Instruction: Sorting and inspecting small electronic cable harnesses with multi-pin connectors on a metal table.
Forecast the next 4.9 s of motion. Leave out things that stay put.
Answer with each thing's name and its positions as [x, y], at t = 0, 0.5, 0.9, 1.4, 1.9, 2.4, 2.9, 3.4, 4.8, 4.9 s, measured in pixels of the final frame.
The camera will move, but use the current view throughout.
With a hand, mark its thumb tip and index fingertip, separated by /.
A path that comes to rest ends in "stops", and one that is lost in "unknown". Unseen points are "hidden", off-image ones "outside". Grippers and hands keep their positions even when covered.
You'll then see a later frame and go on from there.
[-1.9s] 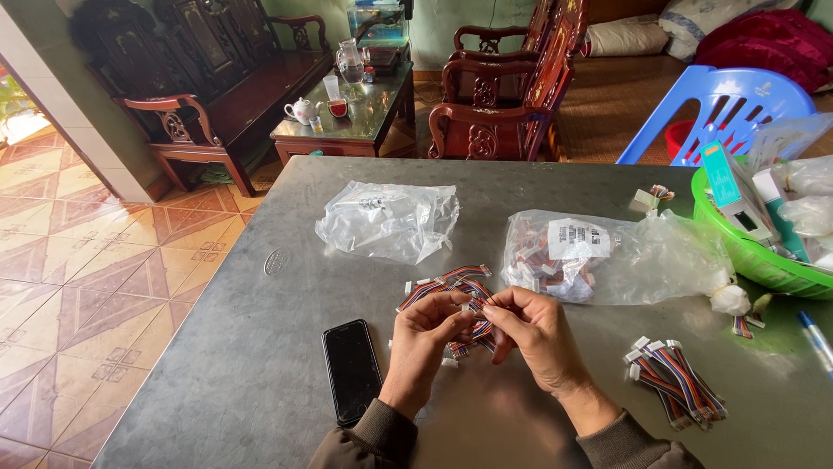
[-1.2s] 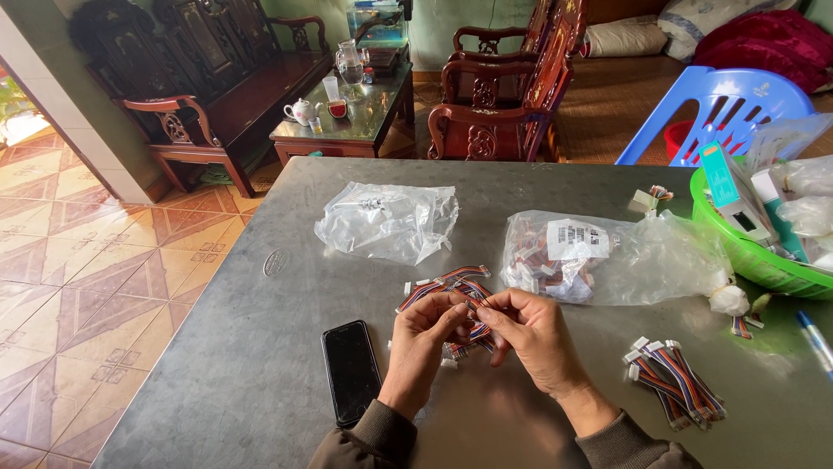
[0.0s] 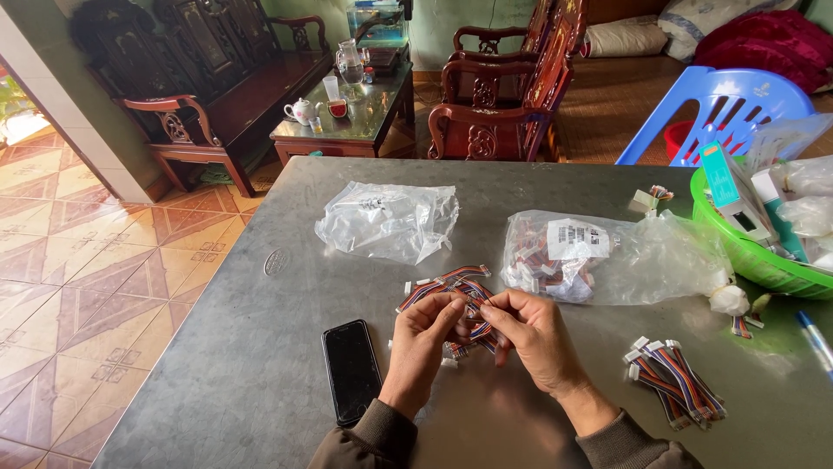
left hand: [461, 302]/[468, 302] [464, 303]/[467, 309] [463, 303]/[466, 308] [461, 303]/[467, 305] [466, 306]/[468, 311] [466, 305]/[467, 314] [467, 306]/[466, 312] [474, 320]/[473, 298] stops

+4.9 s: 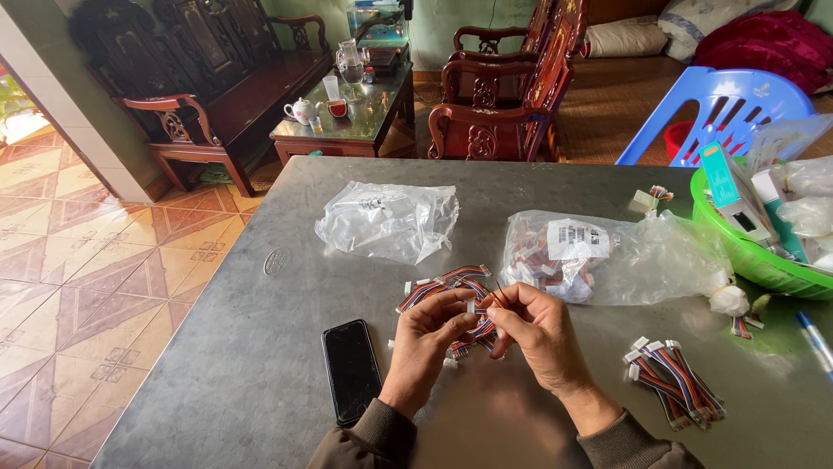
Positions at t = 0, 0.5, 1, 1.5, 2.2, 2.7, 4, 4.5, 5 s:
left hand: [474, 314]/[475, 295] [472, 315]/[473, 294] [472, 315]/[474, 295] [475, 316]/[475, 296] [473, 314]/[475, 295] [474, 316]/[475, 298] [470, 314]/[465, 304] [469, 305]/[467, 312] [467, 306]/[466, 313]

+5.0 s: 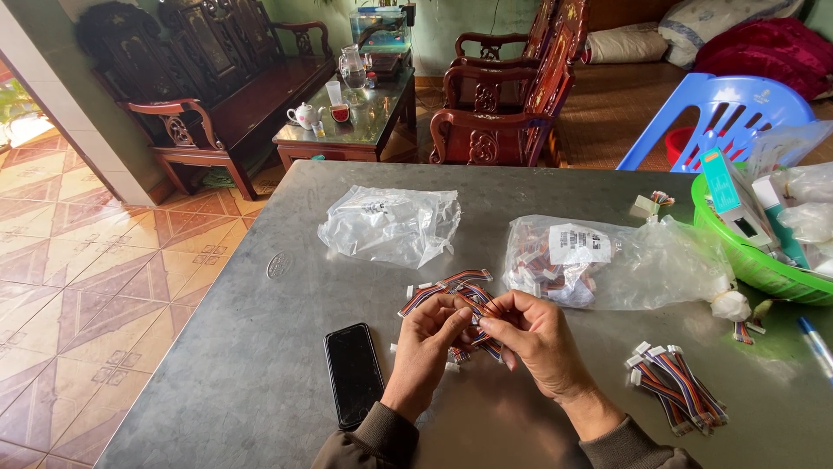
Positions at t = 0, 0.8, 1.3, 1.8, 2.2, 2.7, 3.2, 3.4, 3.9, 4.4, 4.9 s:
left hand: [469, 309]/[468, 317] [475, 312]/[473, 320] [477, 324]/[480, 306] stops
right hand: [483, 322]/[483, 322] [491, 314]/[490, 323] [501, 313]/[502, 323] [499, 315]/[504, 326] [498, 315]/[501, 325] [495, 315]/[498, 325] [494, 311]/[493, 319] stops

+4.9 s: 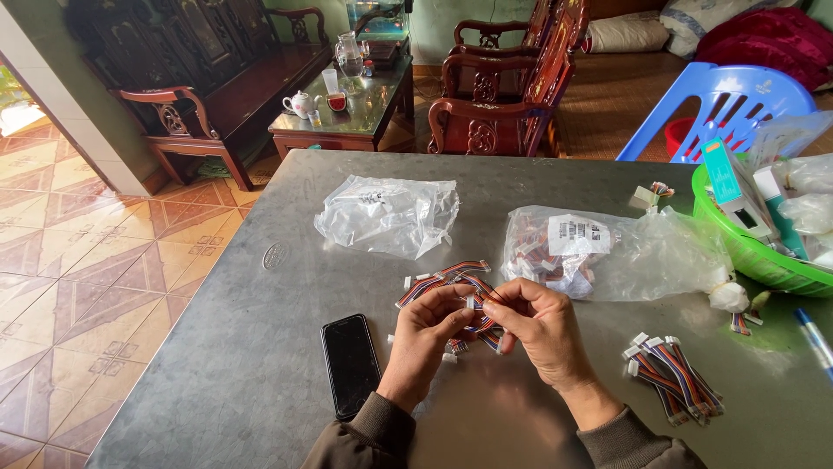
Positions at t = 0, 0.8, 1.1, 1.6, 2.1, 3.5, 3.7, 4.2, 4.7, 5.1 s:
left hand: [471, 310]/[474, 293] [472, 311]/[475, 293] [473, 308]/[471, 296] [465, 308]/[464, 297] [466, 301]/[468, 300] [471, 303]/[471, 310] [472, 304]/[471, 311] [479, 316]/[478, 299] stops

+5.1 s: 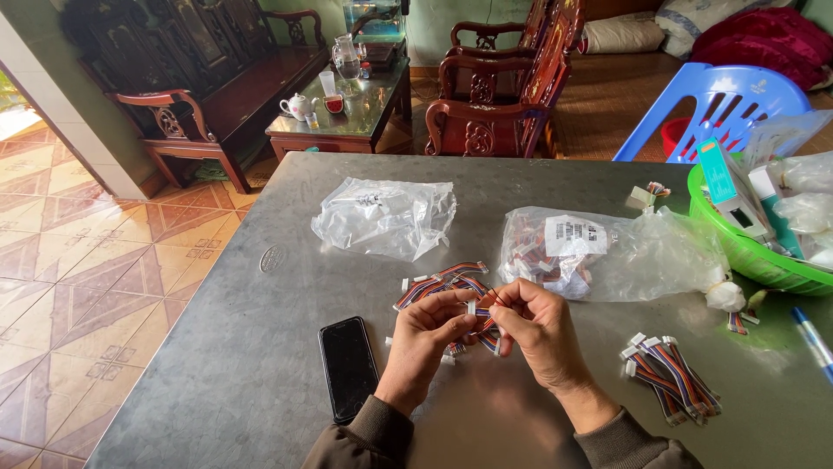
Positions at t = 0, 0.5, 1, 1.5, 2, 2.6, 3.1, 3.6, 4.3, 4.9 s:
right hand: [494, 308]/[500, 322] [492, 307]/[493, 316] [491, 305]/[490, 315] [489, 304]/[489, 314] [487, 306]/[490, 315] [485, 306]/[486, 315] [488, 306]/[487, 317] [484, 310]/[487, 317] [482, 313]/[485, 319] [484, 308]/[478, 316]

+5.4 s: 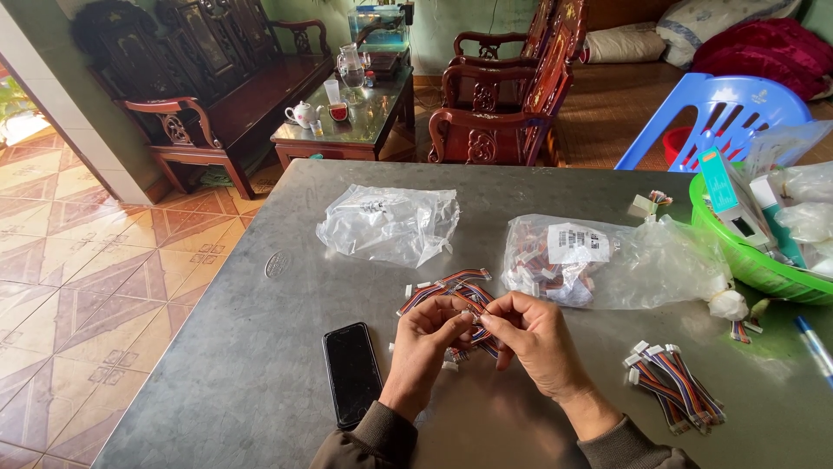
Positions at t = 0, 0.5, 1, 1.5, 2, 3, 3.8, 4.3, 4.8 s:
right hand: [484, 318]/[483, 325] [482, 321]/[482, 328] [483, 316]/[482, 326] [481, 318]/[485, 327] [486, 318]/[487, 325] [494, 317]/[500, 329] [491, 314]/[495, 326] stops

